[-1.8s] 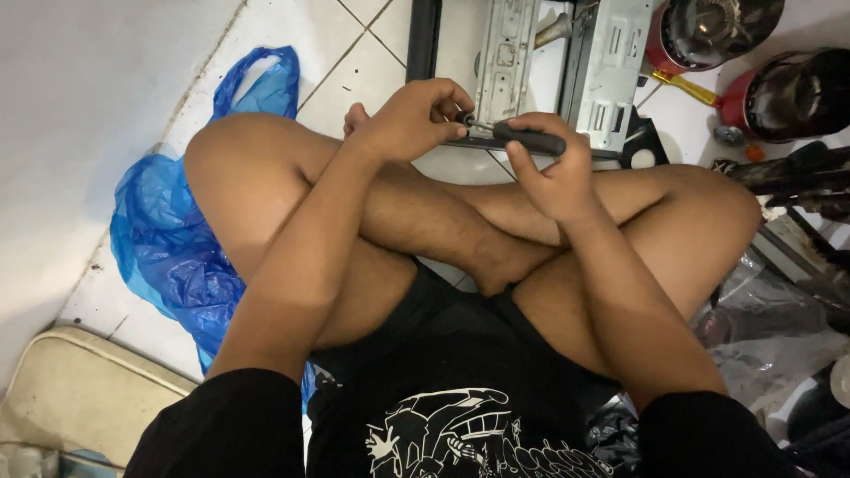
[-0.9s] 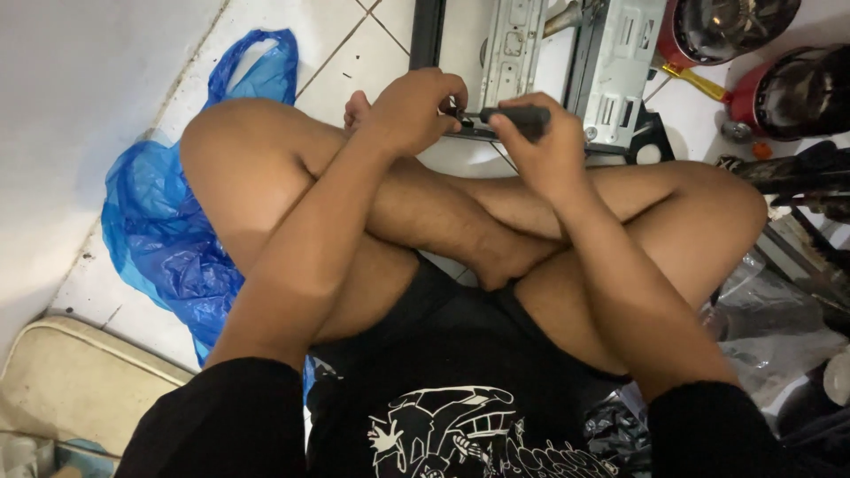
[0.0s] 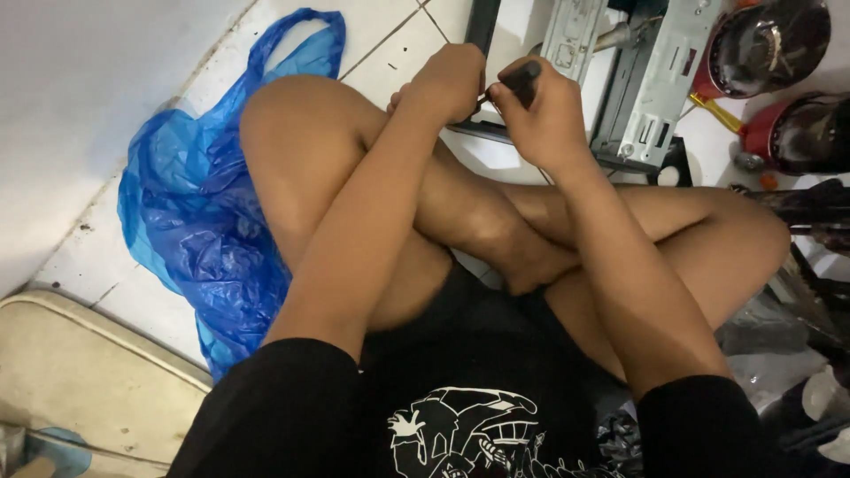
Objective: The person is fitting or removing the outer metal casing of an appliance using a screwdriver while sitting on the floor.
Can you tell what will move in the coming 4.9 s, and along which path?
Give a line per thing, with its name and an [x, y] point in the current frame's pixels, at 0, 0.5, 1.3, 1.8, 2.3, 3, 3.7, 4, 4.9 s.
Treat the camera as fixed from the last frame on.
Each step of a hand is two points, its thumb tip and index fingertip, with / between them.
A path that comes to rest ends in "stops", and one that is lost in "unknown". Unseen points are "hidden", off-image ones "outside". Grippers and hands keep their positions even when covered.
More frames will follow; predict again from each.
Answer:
black-handled screwdriver: [515, 81] [513, 77] [496, 88] [489, 89] [500, 107] [512, 146] [511, 158] [520, 158] [520, 159]
black and silver portable stove chassis: [587, 40] [587, 40] [587, 40] [587, 40] [582, 49] [592, 67] [595, 66] [593, 66] [602, 69]
left hand: [464, 97]/[471, 97] [459, 93]/[464, 84] [455, 102]/[459, 93] [454, 94]/[457, 95] [467, 116]/[466, 118] [478, 153]/[488, 147] [491, 160]/[494, 153] stops
right hand: [496, 92]/[504, 86] [498, 85]/[504, 79] [484, 106]/[485, 91] [485, 112]/[483, 77] [492, 123]/[500, 101] [515, 156]/[509, 125] [515, 156]/[520, 148] [525, 156]/[517, 138] [529, 163]/[514, 143]

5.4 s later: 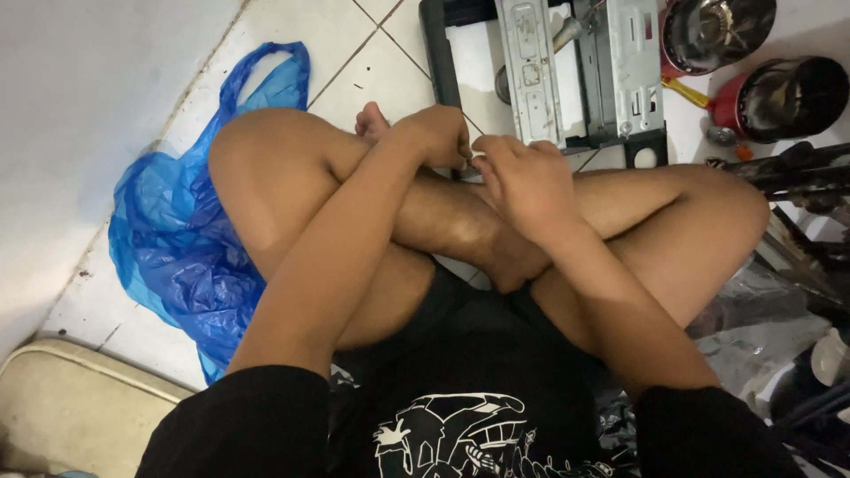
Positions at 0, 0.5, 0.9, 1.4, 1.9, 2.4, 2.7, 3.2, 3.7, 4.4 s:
black-handled screwdriver: [474, 161] [472, 161] [474, 162] [559, 134] [554, 137] [553, 133] [514, 160] [566, 144] [449, 178] [452, 166]
small black rubber foot: hidden hidden hidden [460, 149] [461, 150] [473, 94] [461, 82] [448, 80] [341, 5] outside
left hand: [462, 168]/[461, 155] [460, 169]/[460, 160] [461, 168]/[463, 159] [460, 164]/[468, 153] [466, 157]/[469, 149] [468, 77]/[472, 101] [453, 70]/[464, 87] [447, 88]/[444, 83] [341, 17]/[341, 2] outside
right hand: [482, 164]/[478, 145] [480, 166]/[490, 159] [483, 166]/[491, 155] [589, 122]/[579, 118] [586, 122]/[576, 121] [579, 131]/[573, 117] [532, 167]/[526, 152] [592, 109]/[560, 116] [455, 186]/[461, 169] [450, 175]/[462, 146]

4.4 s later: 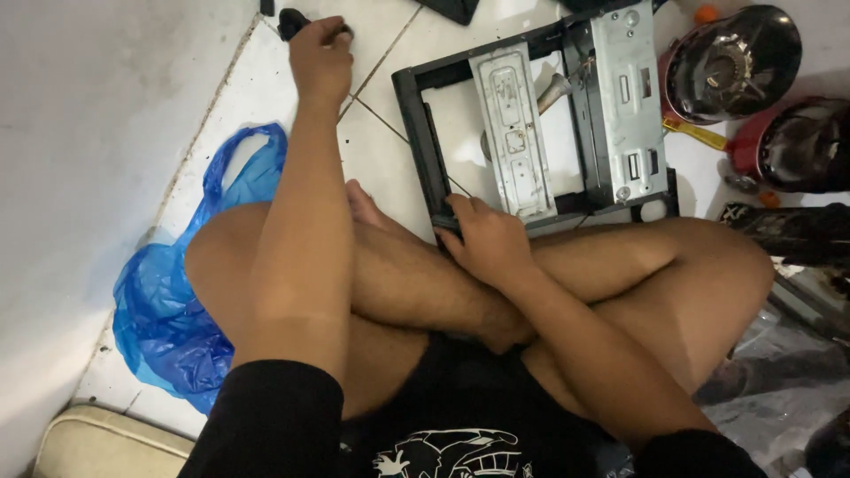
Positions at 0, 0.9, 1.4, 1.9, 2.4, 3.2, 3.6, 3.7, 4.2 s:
black-handled screwdriver: [446, 222] [732, 209] [665, 187] [654, 174] [511, 83] [447, 50] [438, 56] [436, 58] [419, 71]
small black rubber foot: [343, 31] [596, 127] [597, 137] [577, 138] [459, 89] [424, 69] stops
black and silver portable stove chassis: [530, 125] [549, 114] [549, 114] [549, 114] [561, 140] [518, 140] stops
left hand: [342, 38]/[342, 23] [588, 145]/[606, 115] [590, 153]/[604, 128] [583, 155]/[590, 131] [454, 110]/[468, 90] [413, 79]/[424, 67] [413, 87]/[424, 69] [414, 89]/[425, 71] [422, 80]/[425, 62]
right hand: [445, 231]/[455, 201] [757, 235]/[768, 203] [660, 205]/[683, 184] [641, 178]/[678, 171] [481, 94]/[504, 78] [429, 59]/[439, 42] [418, 66]/[426, 52] [416, 69]/[424, 56] [414, 67]/[417, 63]

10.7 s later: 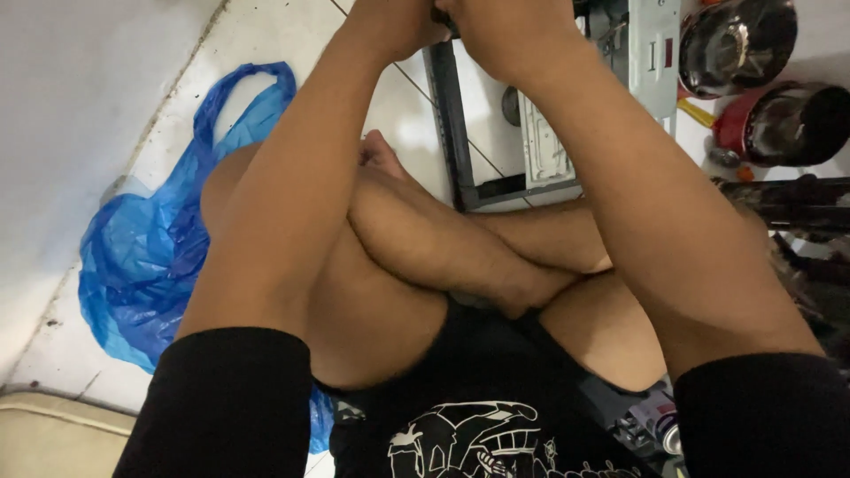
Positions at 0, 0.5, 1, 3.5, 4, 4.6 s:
small black rubber foot: [440, 17] [434, 21] hidden [433, 16] [428, 16] [420, 33]
left hand: [436, 37]/[444, 17] [437, 45]/[449, 20] [440, 41]/[441, 20] [434, 46]/[441, 22] [432, 45]/[443, 19] [430, 49]/[433, 34]
right hand: [452, 7]/[454, 19] [451, 10]/[450, 16] [457, 16]/[449, 22] outside/[451, 10] [439, 13]/[445, 20] [575, 8]/[580, 17]

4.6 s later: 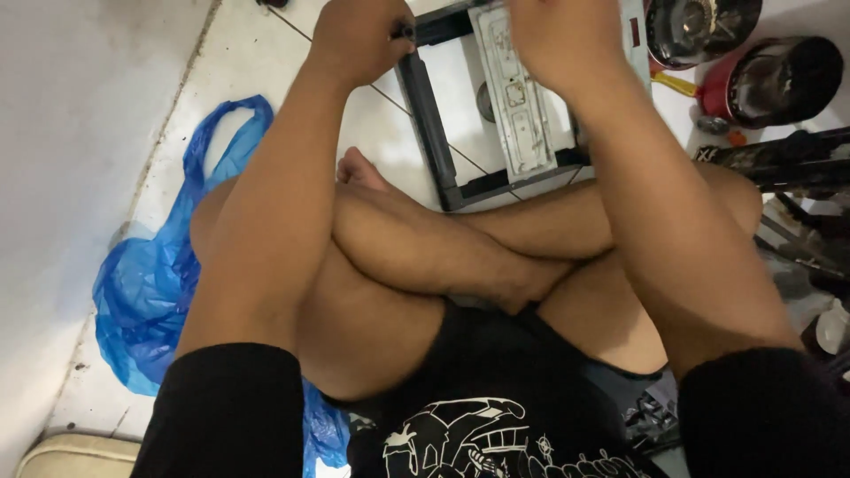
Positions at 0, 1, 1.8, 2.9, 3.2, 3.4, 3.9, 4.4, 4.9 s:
black-handled screwdriver: hidden [553, 108] [548, 106] [576, 153] [524, 179] hidden hidden hidden [565, 224]
small black rubber foot: hidden hidden hidden [386, 121] [394, 163] [415, 174] [403, 185] [401, 175] hidden
left hand: [404, 45]/[405, 30] outside [262, 11]/[264, 3] [414, 119]/[403, 101] [422, 155]/[413, 144] [424, 170]/[419, 156] [425, 181]/[417, 164] [417, 168]/[414, 162] [423, 166]/[425, 152]
right hand: outside [588, 105]/[581, 96] [573, 107]/[565, 96] [599, 133]/[583, 135] [510, 178]/[519, 179] [476, 196]/[478, 192] [493, 203]/[499, 196] [545, 174]/[546, 169] [537, 219]/[536, 217]

